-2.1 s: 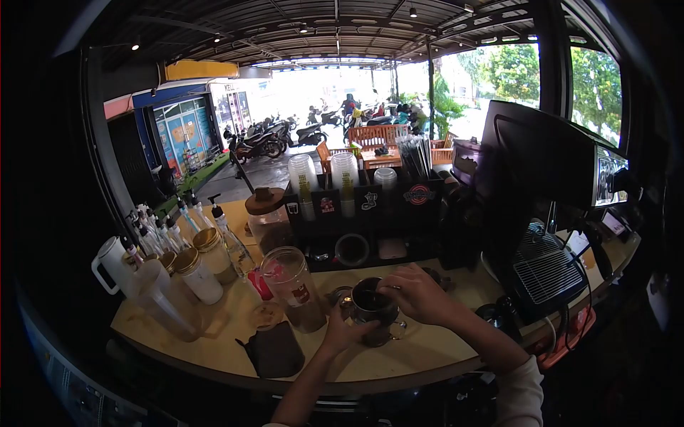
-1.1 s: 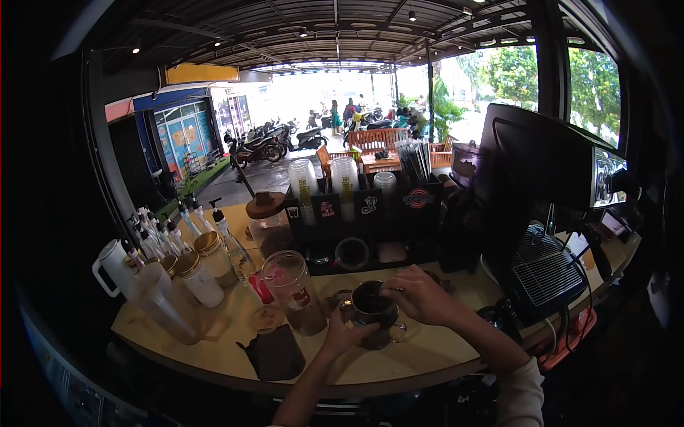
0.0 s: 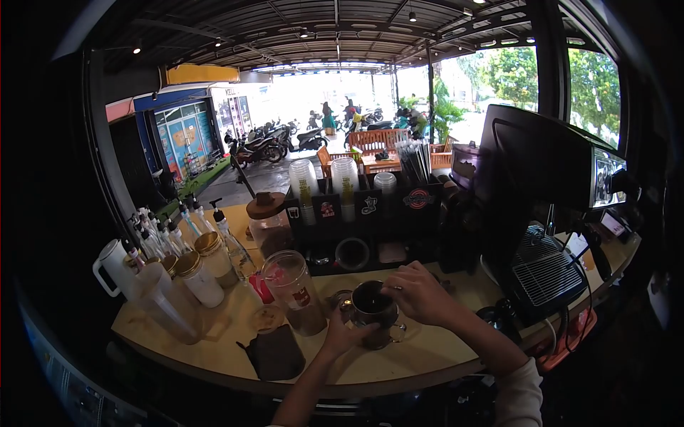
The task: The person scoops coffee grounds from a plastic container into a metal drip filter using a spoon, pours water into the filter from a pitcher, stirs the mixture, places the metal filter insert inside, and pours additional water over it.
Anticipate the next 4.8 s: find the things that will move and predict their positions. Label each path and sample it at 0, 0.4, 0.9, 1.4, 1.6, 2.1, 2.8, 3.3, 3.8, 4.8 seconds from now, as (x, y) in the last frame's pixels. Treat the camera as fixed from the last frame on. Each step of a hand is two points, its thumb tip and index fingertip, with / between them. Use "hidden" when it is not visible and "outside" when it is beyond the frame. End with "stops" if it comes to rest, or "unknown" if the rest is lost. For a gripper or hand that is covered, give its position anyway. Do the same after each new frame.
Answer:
glass mug: (375, 338) (375, 338) (375, 338) (375, 338) (380, 338) (381, 337) (375, 337) (367, 337) stops
left hand: (377, 328)/(364, 298) (377, 327)/(362, 296) (373, 326)/(346, 304) (388, 320)/(348, 297) (391, 316)/(348, 295) (392, 313)/(347, 289) (392, 319)/(345, 286) (378, 325)/(351, 273) (384, 320)/(348, 280) (374, 322)/(349, 283)
right hand: (384, 297)/(384, 293) (384, 298)/(382, 292) (380, 297)/(378, 292) (382, 295)/(380, 291) (383, 294)/(380, 292) (382, 290)/(381, 289) (382, 292)/(382, 287) (379, 287)/(379, 286) (375, 293)/(372, 289) (373, 289)/(370, 289)

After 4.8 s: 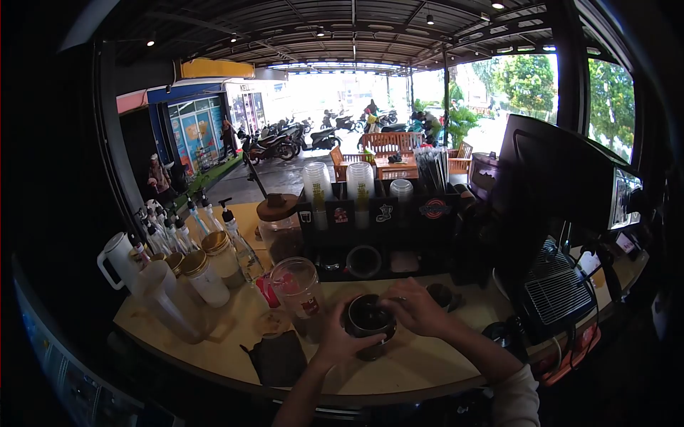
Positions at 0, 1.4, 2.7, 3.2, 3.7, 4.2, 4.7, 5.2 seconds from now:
left hand: (385, 337)/(360, 295) (381, 339)/(360, 301) (374, 331)/(367, 286) (374, 330)/(366, 282) (372, 329)/(367, 281) (376, 332)/(371, 286) (380, 330)/(361, 287) (385, 327)/(359, 288)

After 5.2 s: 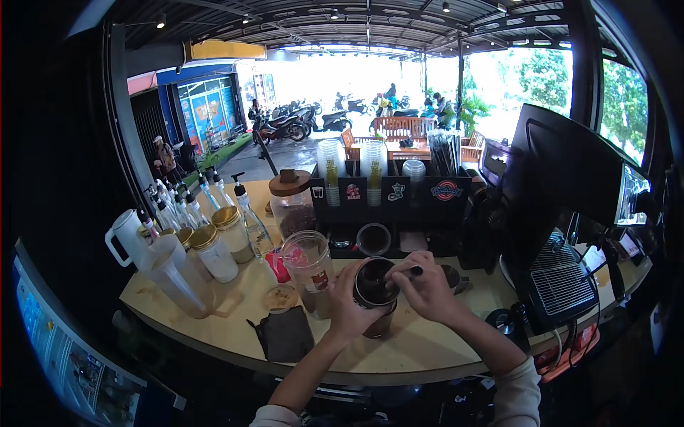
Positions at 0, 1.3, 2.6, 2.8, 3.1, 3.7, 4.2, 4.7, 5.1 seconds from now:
metal spoon: (395, 279) (395, 284) (400, 274) (402, 277) (396, 277) (381, 273) (363, 273) (344, 270) (347, 267)
small steel pitcher: (448, 279) (448, 279) (448, 279) (448, 279) (448, 279) (448, 279) (444, 283) (404, 257) (387, 254)
left hand: (393, 303)/(370, 262) (391, 307)/(370, 264) (390, 311)/(371, 271) (391, 314)/(373, 273) (387, 303)/(366, 267) (384, 278)/(380, 277) (365, 270)/(366, 268) (339, 264)/(343, 260) (341, 260)/(342, 254)
right hand: (394, 280)/(390, 278) (399, 285)/(395, 288) (404, 269)/(404, 271) (402, 271)/(404, 271) (395, 277)/(398, 273) (461, 278)/(461, 270) (456, 275)/(457, 281) (430, 240)/(442, 240) (409, 243)/(424, 238)

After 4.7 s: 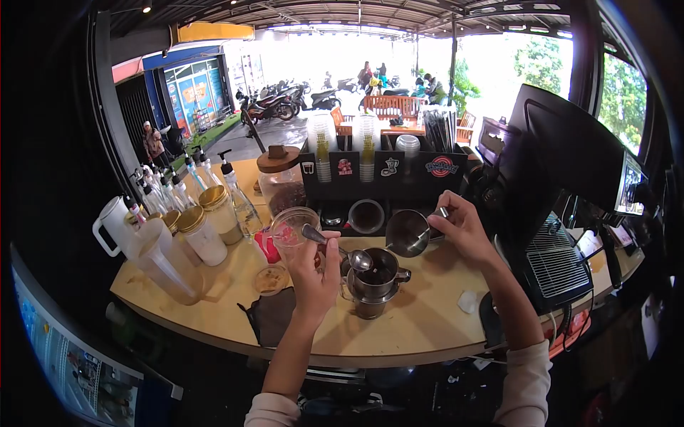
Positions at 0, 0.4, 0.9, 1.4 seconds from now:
small steel pitcher: (409, 232) (382, 226) (388, 217) (390, 212)
right hand: (429, 216)/(442, 216) (407, 218)/(422, 214) (399, 218)/(415, 212) (395, 217)/(412, 208)

